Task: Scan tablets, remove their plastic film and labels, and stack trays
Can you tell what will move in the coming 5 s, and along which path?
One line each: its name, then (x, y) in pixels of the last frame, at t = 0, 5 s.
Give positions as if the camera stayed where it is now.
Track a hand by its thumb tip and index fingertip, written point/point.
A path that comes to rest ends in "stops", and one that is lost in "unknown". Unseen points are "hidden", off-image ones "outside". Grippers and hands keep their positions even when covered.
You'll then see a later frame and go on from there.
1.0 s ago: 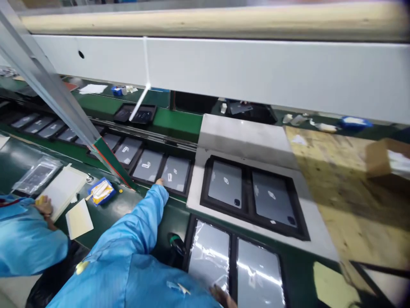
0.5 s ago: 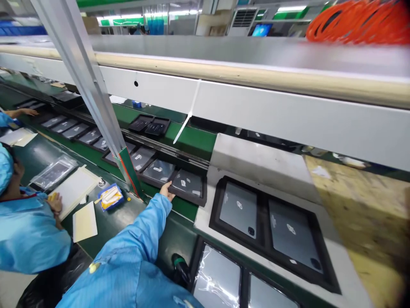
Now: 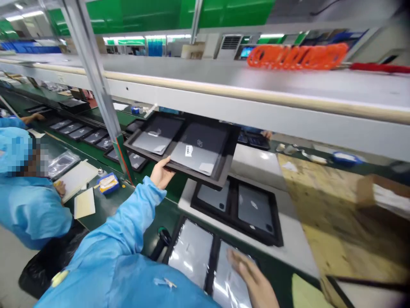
black tray with two tablets: (183, 145) (242, 199)
black handheld barcode scanner: (163, 239) (175, 230)
left hand: (170, 157)/(171, 157) (176, 244)/(177, 232)

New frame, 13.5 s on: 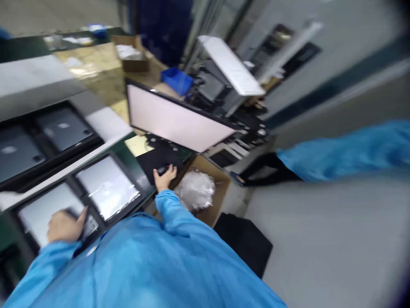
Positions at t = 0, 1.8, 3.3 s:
clear plastic film: (53, 214) hidden outside
small white barcode label: hidden (62, 229) (137, 182)
right hand: (156, 171)/(171, 166) (60, 230)/(67, 229) (134, 179)/(141, 187)

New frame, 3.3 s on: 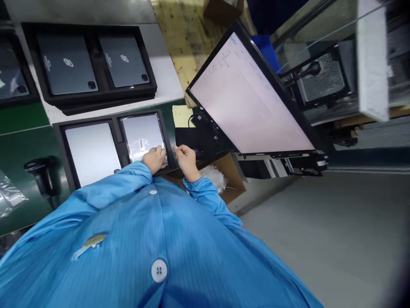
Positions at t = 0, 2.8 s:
clear plastic film: (144, 138) outside
small white barcode label: (142, 144) (169, 151)
left hand: (163, 163)/(161, 156) (128, 161)/(131, 155)

